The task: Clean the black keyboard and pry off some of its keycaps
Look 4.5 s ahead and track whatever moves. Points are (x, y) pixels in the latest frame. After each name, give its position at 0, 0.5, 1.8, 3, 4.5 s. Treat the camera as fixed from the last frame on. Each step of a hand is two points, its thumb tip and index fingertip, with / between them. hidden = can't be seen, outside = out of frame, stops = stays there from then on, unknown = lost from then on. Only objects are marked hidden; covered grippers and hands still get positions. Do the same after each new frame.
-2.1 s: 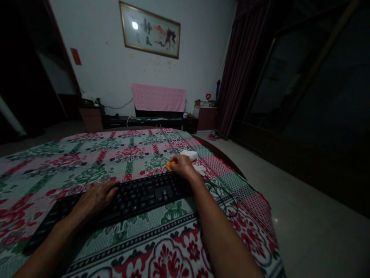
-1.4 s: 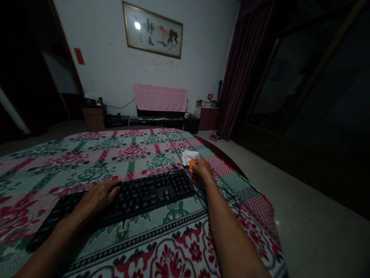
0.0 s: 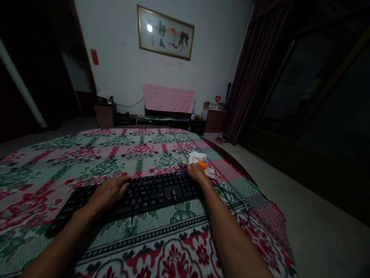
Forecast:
small black screwdriver: hidden hidden (181, 155) (166, 161) (149, 167)
left hand: (128, 183)/(130, 178) (128, 183)/(131, 178) (128, 183)/(131, 178) (128, 183)/(132, 178) (127, 179)/(129, 166)
right hand: (189, 166)/(190, 169) (189, 169)/(188, 169) (183, 162)/(180, 159) (166, 164)/(163, 168) (157, 173)/(153, 177)

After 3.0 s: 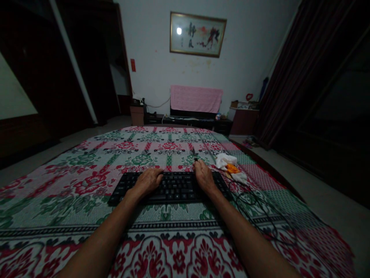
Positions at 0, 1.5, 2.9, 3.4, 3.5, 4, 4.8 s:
small black screwdriver: (196, 160) (181, 163) (177, 174) (189, 168) (190, 168) (187, 170) (197, 166)
black keyboard: (170, 188) (170, 188) (170, 188) (170, 188) (170, 188) (167, 192) (161, 197)
left hand: (162, 175)/(164, 172) (161, 172)/(163, 160) (171, 179)/(176, 172) (159, 173)/(158, 175) (160, 173)/(158, 176) (159, 173)/(154, 178) (166, 178)/(164, 181)
right hand: (197, 163)/(193, 166) (188, 170)/(184, 173) (175, 177)/(172, 173) (188, 169)/(187, 167) (188, 170)/(186, 167) (185, 174)/(183, 169) (194, 168)/(192, 166)

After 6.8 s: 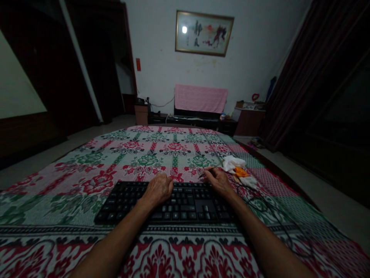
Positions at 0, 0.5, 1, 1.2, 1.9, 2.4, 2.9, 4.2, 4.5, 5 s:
left hand: (171, 182)/(169, 185) (174, 182)/(171, 186) (185, 189)/(185, 188) (185, 189)/(186, 188) (185, 189)/(185, 187) (194, 193)/(192, 186) stops
right hand: (205, 171)/(203, 172) (206, 175)/(205, 174) (205, 177)/(206, 173) (208, 174)/(208, 172) (212, 172)/(210, 170) (211, 173)/(210, 172) (208, 175)/(205, 176) (209, 175)/(207, 172) (210, 174)/(208, 173) (214, 173)/(211, 172)

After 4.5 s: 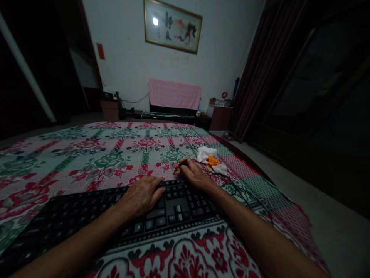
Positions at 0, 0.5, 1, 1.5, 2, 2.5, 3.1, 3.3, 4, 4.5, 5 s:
small black screwdriver: (182, 164) (185, 164) (182, 167) (182, 169) (182, 170) (180, 169) (182, 172) (182, 170) (182, 170) (184, 167) (184, 167)
right hand: (181, 166)/(179, 165) (184, 164)/(182, 163) (182, 171)/(178, 170) (181, 177)/(178, 173) (180, 176)/(178, 174) (179, 176)/(176, 174) (180, 180)/(177, 178) (181, 178)/(177, 176) (180, 177)/(178, 175) (180, 174)/(179, 171) (180, 176)/(179, 172)

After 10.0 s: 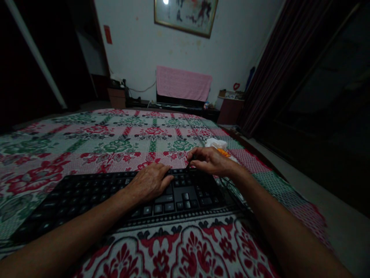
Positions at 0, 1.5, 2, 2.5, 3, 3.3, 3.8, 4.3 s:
small black screwdriver: (191, 160) (195, 153) (189, 150) (196, 155) (196, 158) (194, 148) (187, 144) (189, 143)
right hand: (192, 164)/(188, 162) (194, 149)/(195, 147) (188, 152)/(184, 149) (195, 156)/(196, 160) (194, 165)/(194, 166) (191, 152)/(189, 155) (183, 147)/(182, 150) (184, 147)/(184, 147)

